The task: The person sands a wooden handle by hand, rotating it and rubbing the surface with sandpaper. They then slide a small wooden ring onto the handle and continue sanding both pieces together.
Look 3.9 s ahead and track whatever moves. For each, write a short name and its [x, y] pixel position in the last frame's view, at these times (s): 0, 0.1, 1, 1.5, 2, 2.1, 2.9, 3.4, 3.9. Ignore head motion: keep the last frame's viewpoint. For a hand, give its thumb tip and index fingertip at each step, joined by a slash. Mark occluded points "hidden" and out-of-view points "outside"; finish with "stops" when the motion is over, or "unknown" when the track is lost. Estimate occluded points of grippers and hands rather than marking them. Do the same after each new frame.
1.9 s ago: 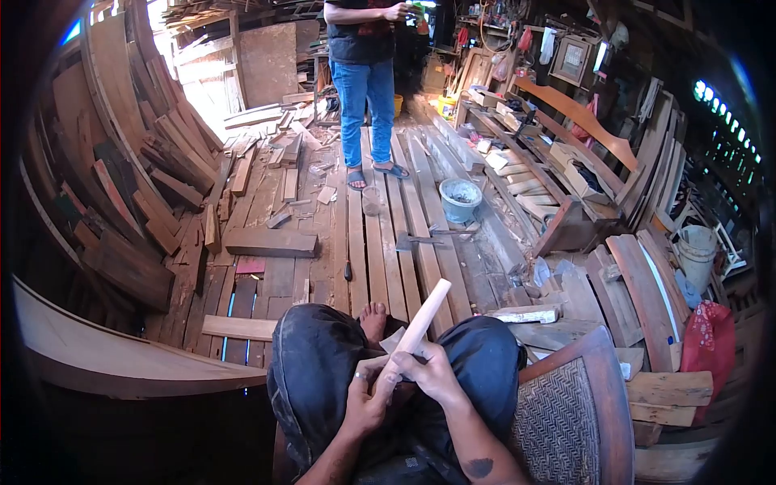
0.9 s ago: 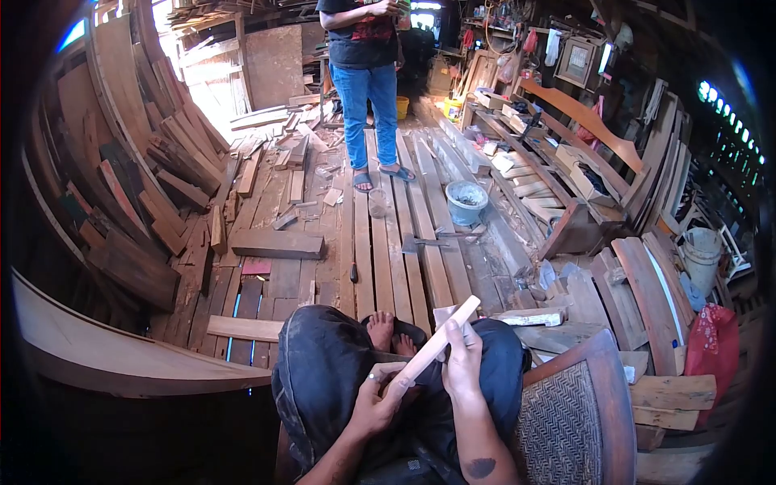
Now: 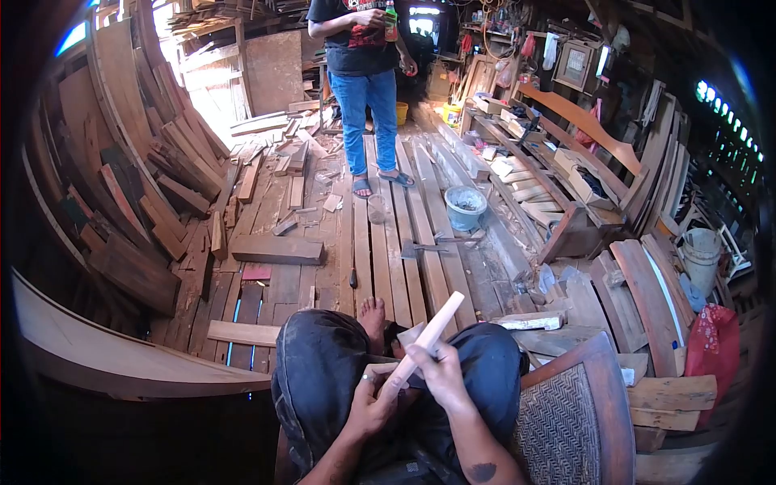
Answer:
folded piece of sandpaper: [411, 336] [413, 335] [440, 323] [419, 334] [417, 336] [416, 338] [410, 342] [433, 329] [419, 347]
right hand: [414, 345]/[411, 339] [414, 344]/[411, 339] [444, 328]/[432, 329] [420, 341]/[414, 334] [422, 345]/[414, 343] [417, 347]/[411, 340] [412, 349]/[406, 344] [438, 328]/[429, 325] [405, 346]/[398, 343]

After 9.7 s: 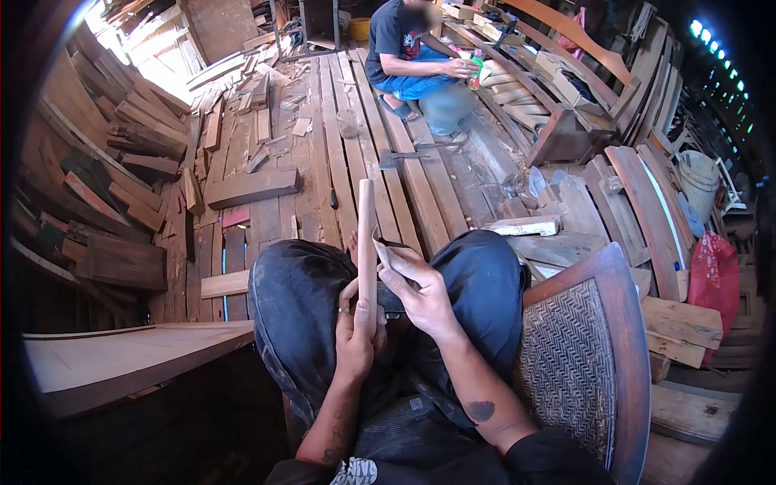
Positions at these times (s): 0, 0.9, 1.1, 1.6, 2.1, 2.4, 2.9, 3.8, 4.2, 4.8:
right hand: [385, 273]/[380, 250] [383, 273]/[393, 249] [385, 272]/[393, 247] [384, 275]/[390, 246] [385, 273]/[394, 240] [386, 270]/[394, 237] [388, 270]/[389, 241] [381, 274]/[379, 243] [381, 273]/[378, 249] [387, 264]/[388, 240]

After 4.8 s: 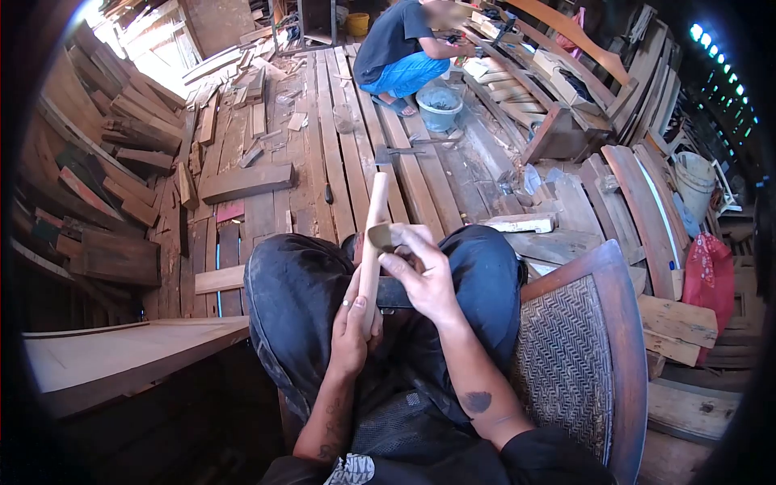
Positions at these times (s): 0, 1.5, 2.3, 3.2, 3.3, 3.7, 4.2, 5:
folded piece of sandpaper: [381, 236] [370, 251] [379, 235] [384, 237] [375, 247] [367, 265] [397, 223] [375, 254]
right hand: [386, 258]/[387, 234] [375, 273]/[375, 242] [380, 260]/[382, 230] [385, 257]/[388, 228] [380, 267]/[379, 237] [375, 280]/[370, 252] [394, 246]/[401, 218] [379, 276]/[379, 244]

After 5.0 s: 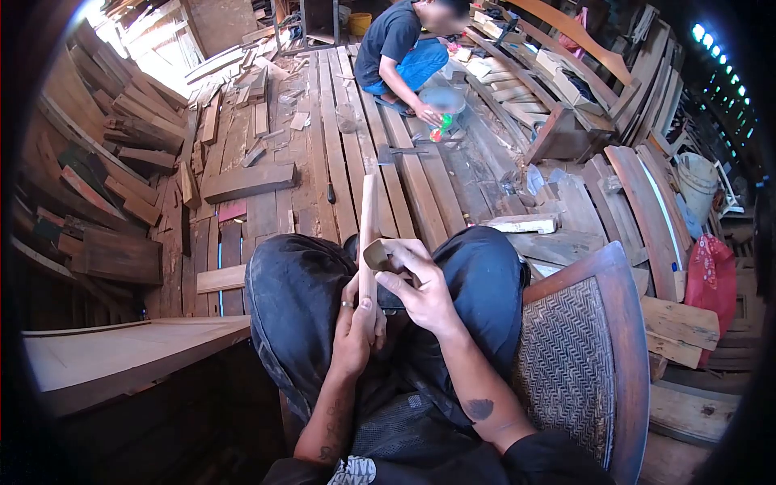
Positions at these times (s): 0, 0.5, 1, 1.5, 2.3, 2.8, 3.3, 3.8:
pale wooden handle: [367, 252] [375, 253] [371, 255] [374, 259] [375, 261] [377, 261] [379, 259] [385, 259]
folded piece of sandpaper: [377, 255] [392, 236] [383, 248] [382, 248] [379, 247] [381, 241] [386, 246] [400, 230]
right hand: [381, 276]/[381, 245] [389, 258]/[393, 228] [386, 268]/[388, 238] [387, 265]/[389, 235] [385, 266]/[387, 236] [385, 262]/[387, 232] [390, 264]/[398, 234] [399, 248]/[409, 222]

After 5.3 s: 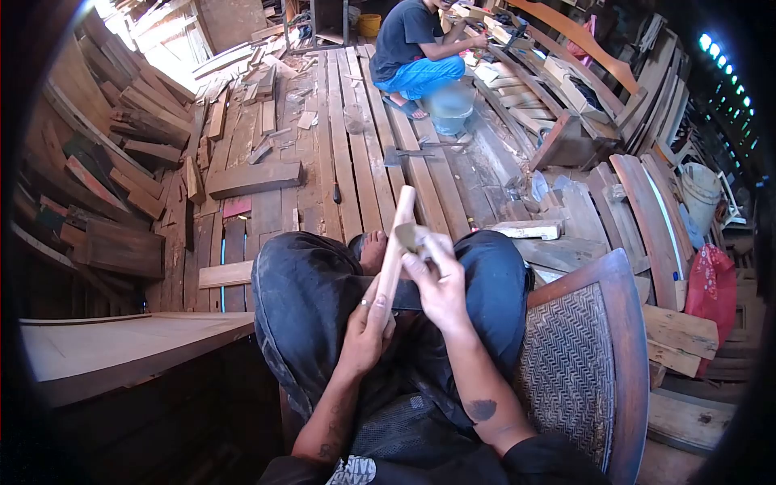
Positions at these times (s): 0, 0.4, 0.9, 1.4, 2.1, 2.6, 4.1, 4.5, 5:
folded piece of sandpaper: [407, 236] [410, 225] [384, 257] [413, 226] [412, 230] [395, 248] [409, 233] [407, 239] [424, 218]
right hand: [406, 257]/[412, 230] [408, 248]/[416, 221] [389, 275]/[390, 246] [410, 246]/[417, 221] [412, 248]/[419, 221] [400, 265]/[402, 240] [410, 250]/[419, 226] [410, 257]/[415, 234] [424, 237]/[429, 219]

